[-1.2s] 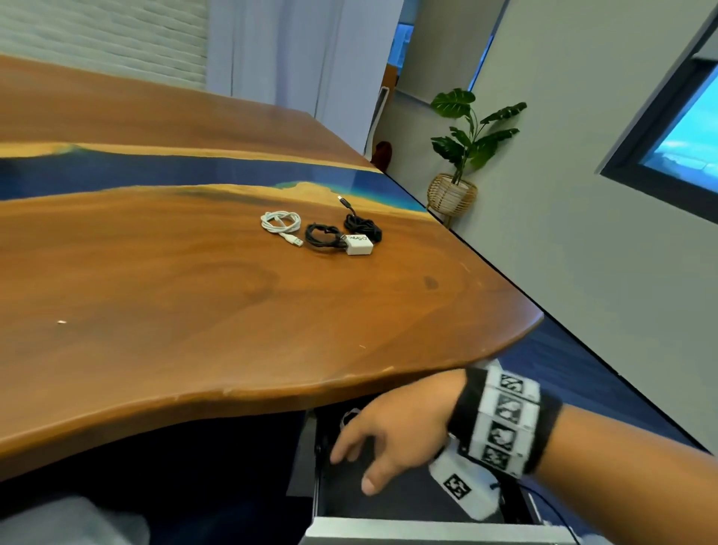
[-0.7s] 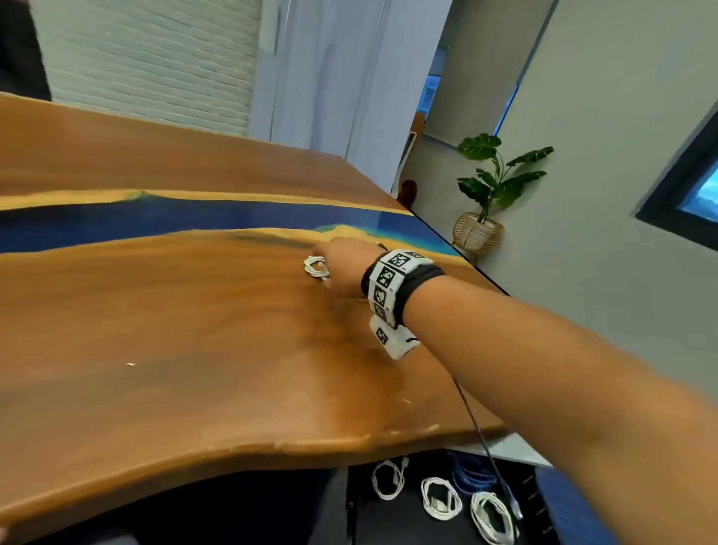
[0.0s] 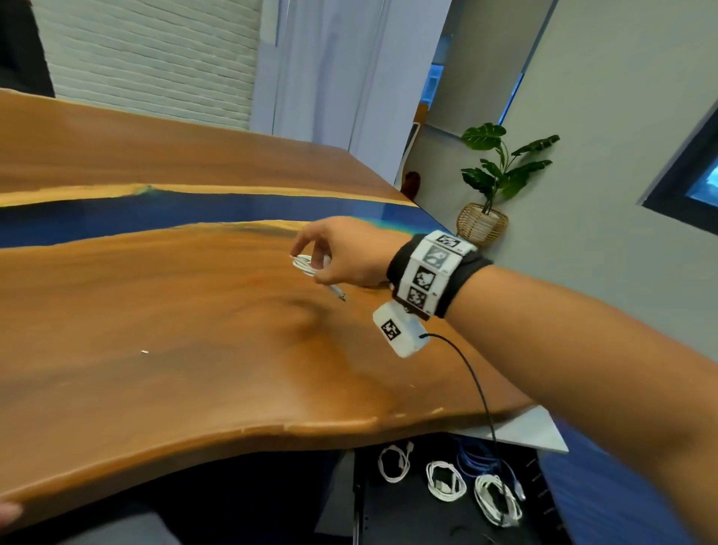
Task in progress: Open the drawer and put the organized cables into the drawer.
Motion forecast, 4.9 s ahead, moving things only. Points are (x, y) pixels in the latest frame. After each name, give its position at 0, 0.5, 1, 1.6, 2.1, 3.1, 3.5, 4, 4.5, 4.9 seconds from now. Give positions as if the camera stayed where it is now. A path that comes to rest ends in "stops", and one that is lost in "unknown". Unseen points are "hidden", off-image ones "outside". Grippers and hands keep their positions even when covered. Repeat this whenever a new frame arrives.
black cable with white adapter: (380, 274) (380, 274) (380, 274) hidden hidden hidden (471, 510) stops

